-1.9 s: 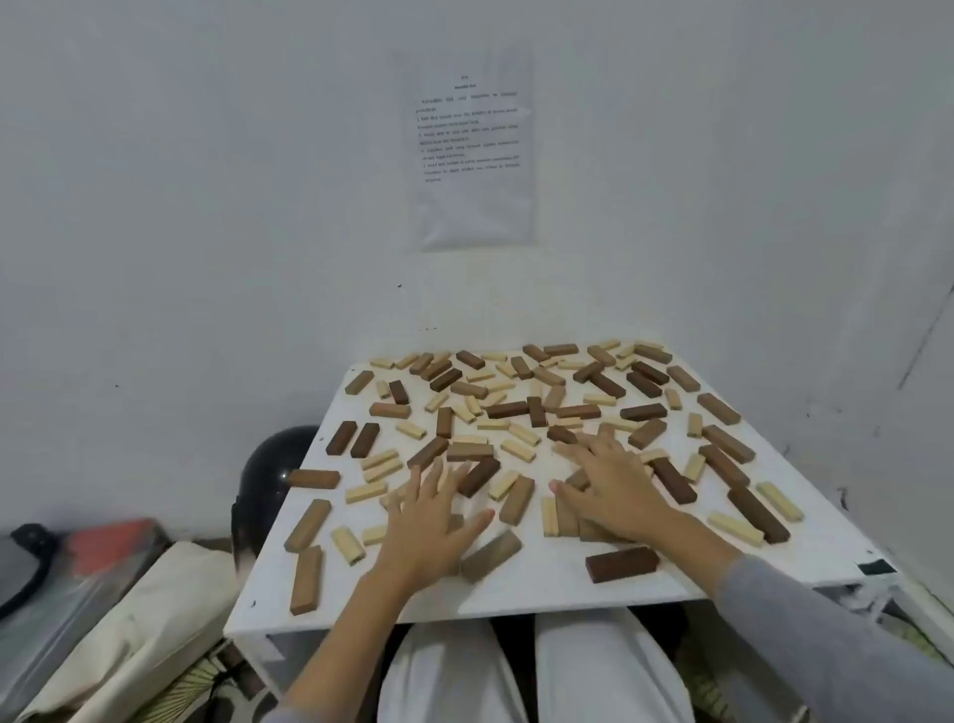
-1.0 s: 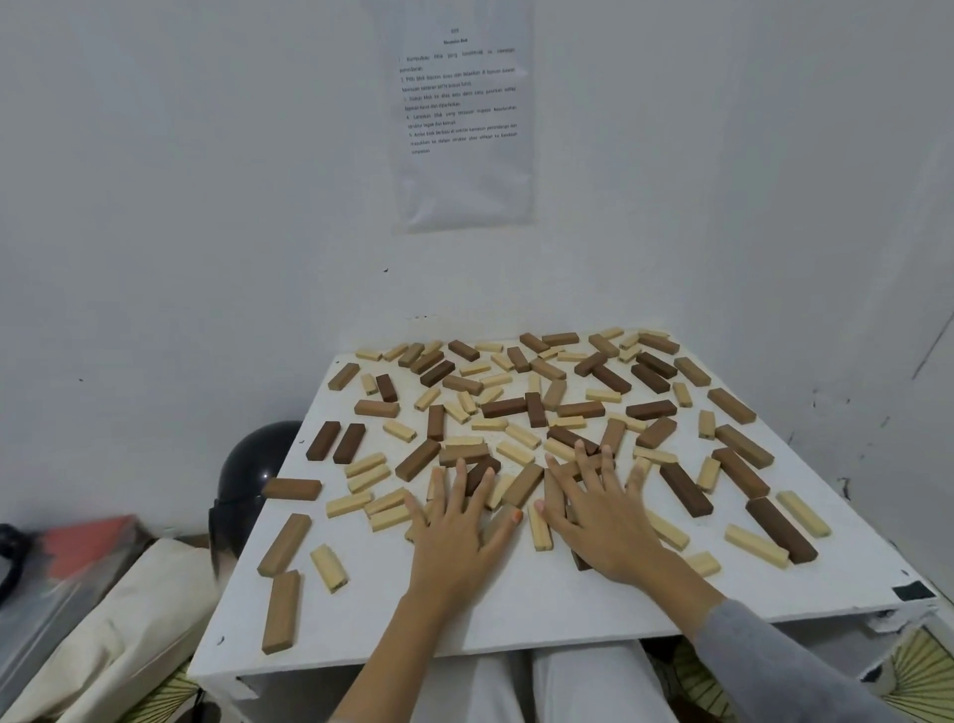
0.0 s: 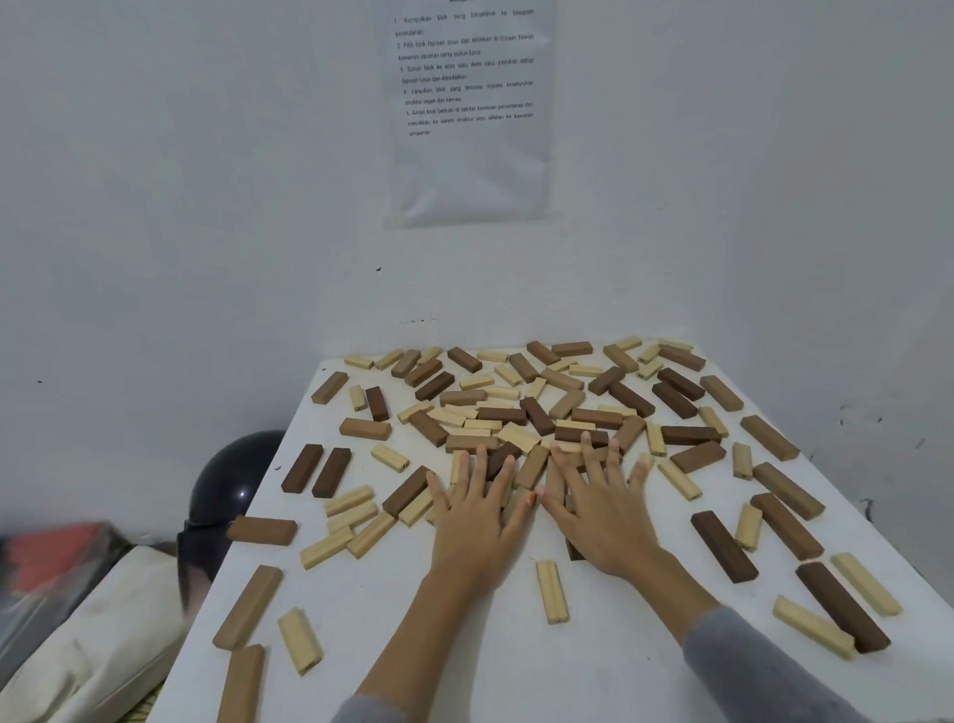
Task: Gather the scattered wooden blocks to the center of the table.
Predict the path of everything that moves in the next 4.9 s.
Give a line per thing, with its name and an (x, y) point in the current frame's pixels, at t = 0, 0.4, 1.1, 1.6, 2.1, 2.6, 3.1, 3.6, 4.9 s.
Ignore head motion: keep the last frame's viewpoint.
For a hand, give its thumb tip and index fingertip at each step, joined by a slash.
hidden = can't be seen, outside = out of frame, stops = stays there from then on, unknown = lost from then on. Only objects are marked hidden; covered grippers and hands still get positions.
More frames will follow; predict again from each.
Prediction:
dark brown wooden block: (577, 550) (572, 525) (589, 521) stops
medium brown wooden block: (262, 529) (262, 529) (262, 529) (254, 530) (307, 481) (336, 460) (343, 442) (348, 432) (344, 427)
dark brown wooden block: (303, 468) (303, 468) (303, 468) (303, 468) (312, 451) (330, 432) (336, 424) stops
dark brown wooden block: (331, 471) (331, 471) (331, 471) (331, 471) (348, 454) (374, 433) (383, 416) (387, 406) (379, 403)
pale wooden block: (300, 639) (300, 639) hidden hidden hidden (358, 580) (383, 540) stops
left hand: (530, 489)/(511, 451) (529, 472)/(514, 433) (391, 544)/(372, 474) (359, 579)/(326, 501) (382, 511)/(368, 465) (398, 483)/(393, 444) (407, 455)/(397, 421) (417, 437)/(398, 406) (456, 444)/(454, 438)
right hand: (545, 486)/(555, 436) (545, 465)/(551, 419) (469, 534)/(466, 472) (438, 519)/(453, 488) (436, 497)/(439, 464) (435, 477)/(443, 442) (439, 461)/(459, 457) (430, 453)/(441, 409) (485, 428)/(480, 399)

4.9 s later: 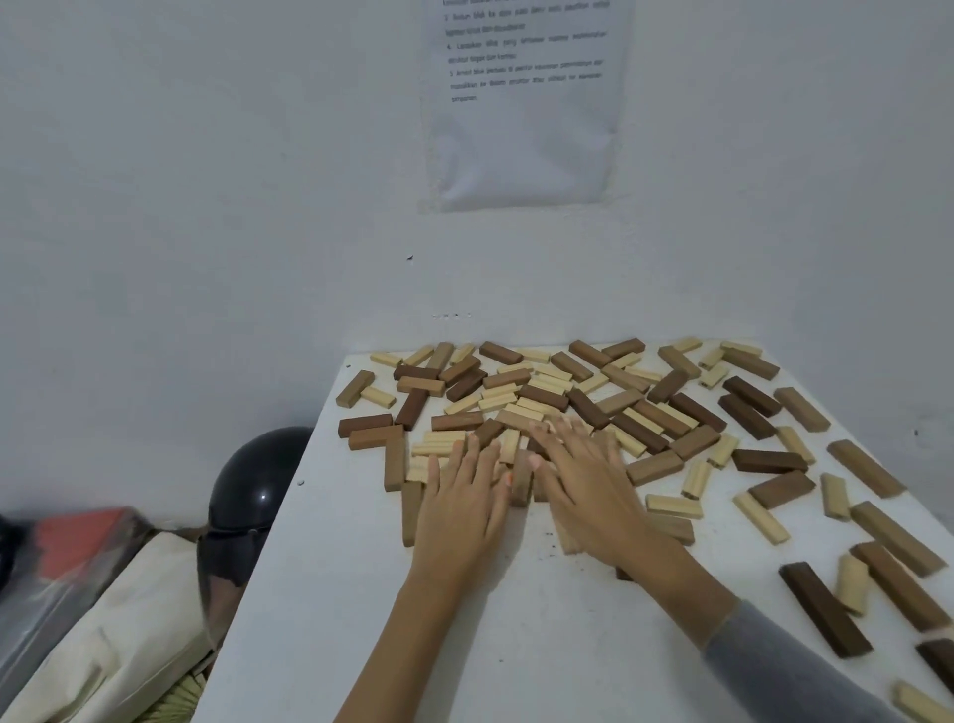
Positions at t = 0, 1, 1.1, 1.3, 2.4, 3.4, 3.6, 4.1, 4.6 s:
dark brown wooden block: (665, 575) (665, 575) (665, 575) (665, 575) (628, 543) stops
pale wooden block: (924, 704) (924, 704) (924, 704) (924, 704) (924, 704) (914, 599) (875, 553) (726, 480) (608, 424)
dark brown wooden block: (939, 660) (939, 660) (939, 660) (939, 660) (939, 660) (800, 566) (783, 533) (628, 458) (556, 427)
dark brown wooden block: (824, 608) (811, 595) (814, 591) (794, 566) (740, 515) (732, 507) stops
medium brown wooden block: (899, 584) (902, 580) (887, 566) (858, 536) (749, 478) stops
tan wooden block: (897, 538) (899, 539) (891, 535) (869, 517) (807, 471) stops
left hand: (505, 472)/(498, 457) outside/(856, 635) (910, 706)/(853, 623) (867, 653)/(824, 589) (771, 530)/(750, 469) (813, 601)/(816, 549) (805, 569)/(796, 514) (660, 488)/(644, 446) (583, 442)/(568, 418)
right hand: (542, 458)/(529, 415) outside/(953, 530) (918, 590)/(921, 515) (871, 551)/(864, 491) (827, 482)/(812, 449) (912, 599)/(895, 577) (856, 544)/(852, 520) (741, 481)/(737, 480) (613, 423)/(618, 433)

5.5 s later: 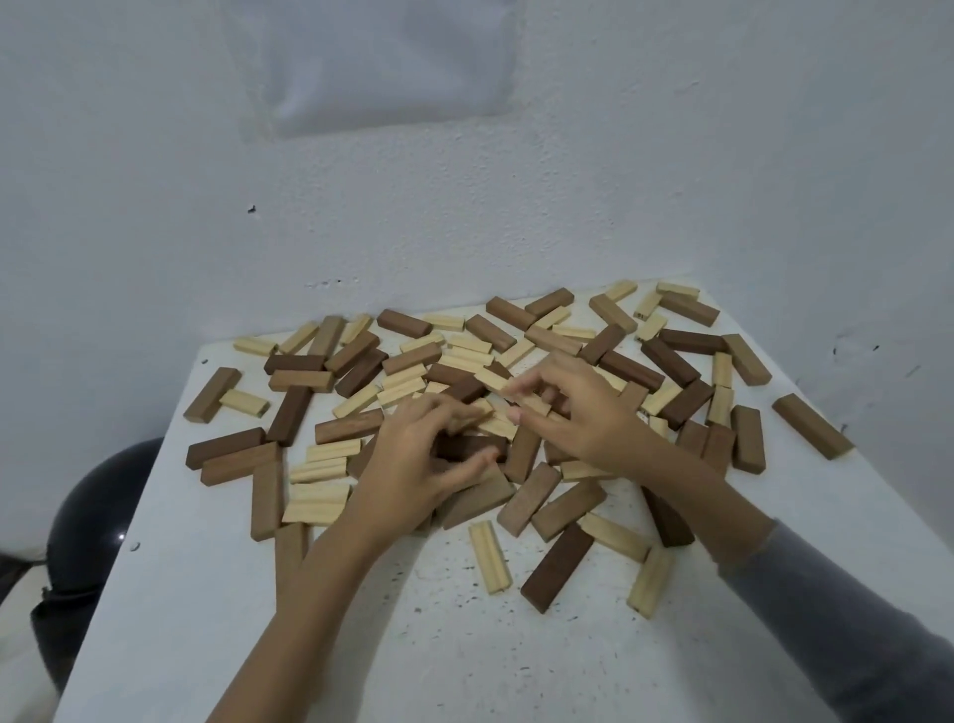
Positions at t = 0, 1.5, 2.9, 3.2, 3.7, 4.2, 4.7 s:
dark brown wooden block: (556, 566) (572, 545) (540, 508) (540, 508) (542, 526) (596, 541) (585, 523)
dark brown wooden block: (468, 446) (447, 451) (436, 371) (434, 372) (442, 396) hidden hidden
left hand: (498, 450)/(489, 414) (474, 521)/(460, 418) (477, 414)/(443, 345) (459, 395)/(441, 351) (495, 551)/(478, 467) (546, 571)/(533, 546) (509, 551)/(504, 538)
right hand: (505, 410)/(504, 393) (570, 572)/(525, 501) (488, 356)/(471, 336) (498, 365)/(479, 329) (614, 542)/(531, 513) (654, 595)/(594, 523) (607, 605)/(581, 509)

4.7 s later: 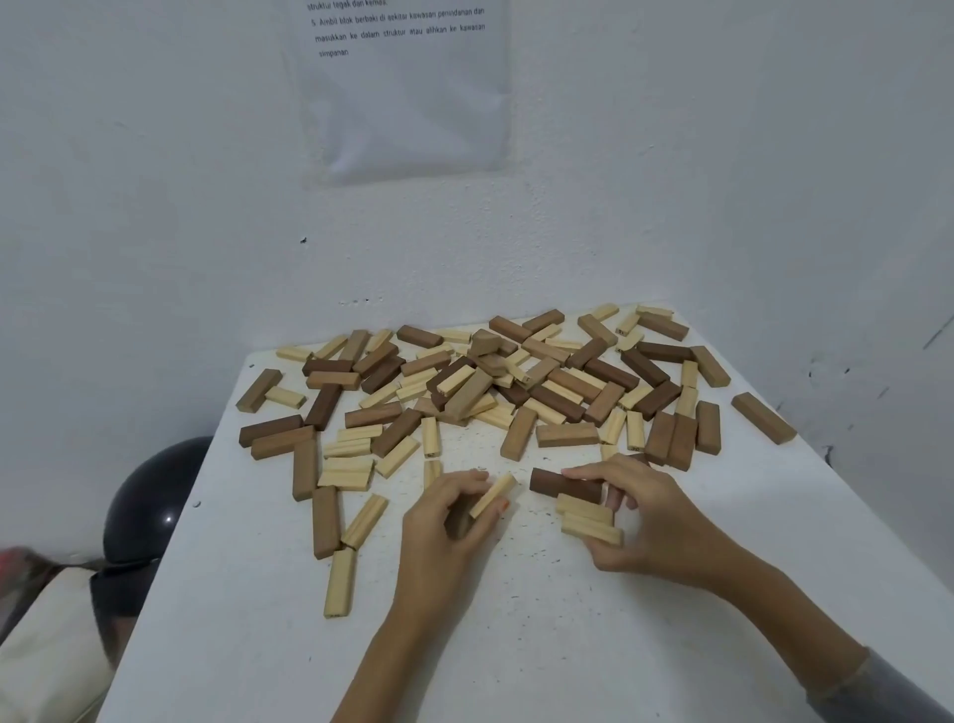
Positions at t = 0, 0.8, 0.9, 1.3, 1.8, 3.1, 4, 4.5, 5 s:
tan wooden block: (304, 467) (304, 467) (304, 467) (304, 467) hidden (274, 491) (283, 510) stops
left hand: (503, 503)/(498, 490) (466, 347)/(476, 327) (465, 346)/(479, 325) (419, 389)/(440, 356) (357, 455)/(372, 412) (385, 523)/(372, 449) (406, 409)/(399, 389) (455, 317)/(467, 304) (395, 320)/(431, 310)
right hand: (582, 546)/(561, 470) (482, 364)/(497, 337) (483, 360)/(494, 339) (476, 368)/(463, 345) (386, 448)/(371, 416) (415, 496)/(417, 463) (460, 430)/(457, 400) (500, 327)/(478, 310) (495, 321)/(474, 300)

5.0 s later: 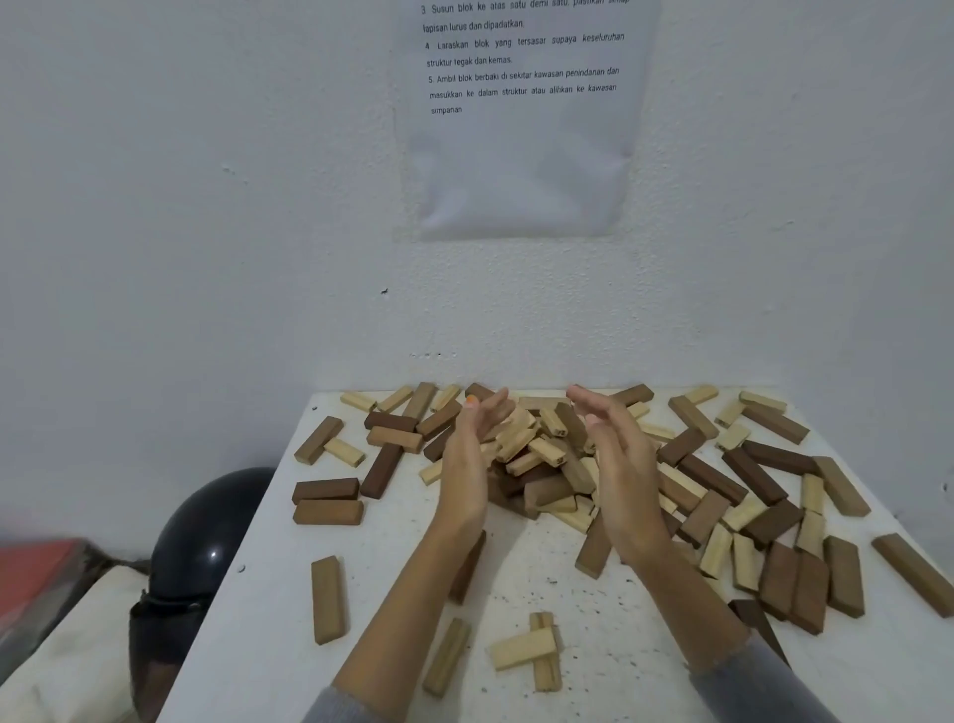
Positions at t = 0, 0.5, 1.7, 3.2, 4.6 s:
tan wooden block: (369, 667) (369, 667) hidden (410, 678) (566, 413)
pale wooden block: outside outside outside (441, 672) hidden
left hand: (474, 399)/(513, 387) (483, 643)/(484, 541) (466, 564)/(458, 524) (358, 597)/(334, 559) (543, 425)/(552, 389)
right hand: (588, 414)/(566, 387) (515, 650)/(495, 581) (533, 602)/(519, 563) outside/(421, 682) (583, 411)/(565, 387)

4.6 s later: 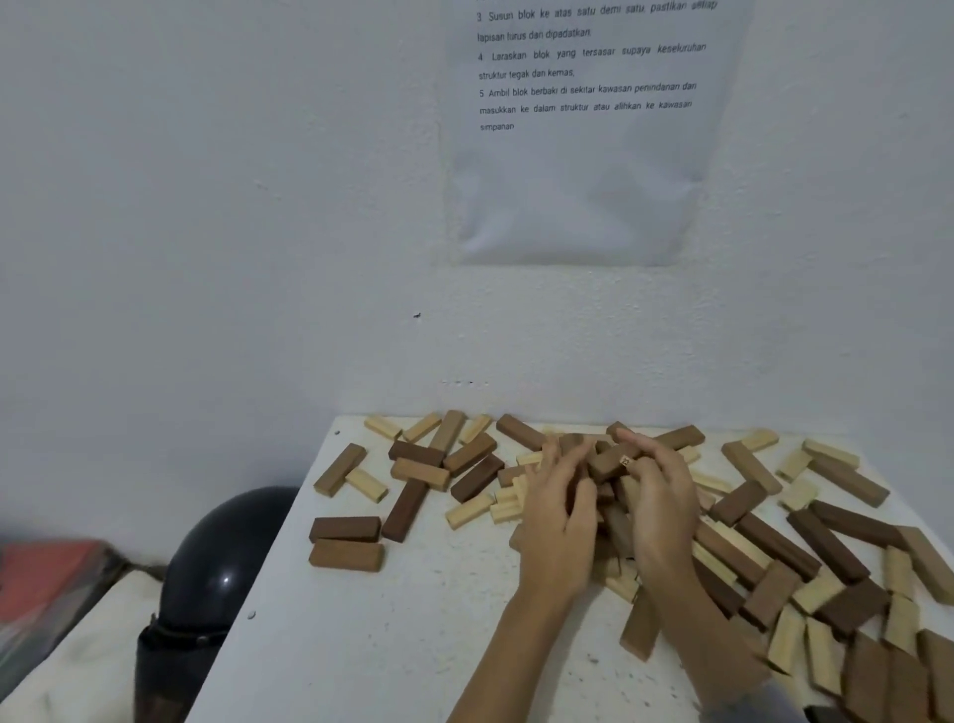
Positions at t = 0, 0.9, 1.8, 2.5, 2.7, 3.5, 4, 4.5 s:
medium brown wooden block: (346, 555) (353, 557) (317, 556) hidden hidden hidden hidden hidden
dark brown wooden block: (344, 528) (356, 533) (303, 543) (589, 453) (589, 458) hidden hidden hidden
dark brown wooden block: (404, 510) (402, 509) (390, 514) (654, 459) hidden hidden hidden hidden
left hand: (586, 475)/(596, 433) (380, 569)/(367, 507) (346, 547)/(312, 513) (616, 444)/(587, 414) (603, 446)/(584, 415) (406, 461)/(375, 415) (391, 461)/(378, 451) (374, 475)/(371, 450)
right hand: (632, 460)/(610, 432) (399, 525)/(380, 471) (386, 539)/(410, 456) (623, 458)/(630, 430) (634, 455)/(631, 426) (425, 445)/(424, 411) (416, 459)/(419, 431) (416, 447)/(413, 428)

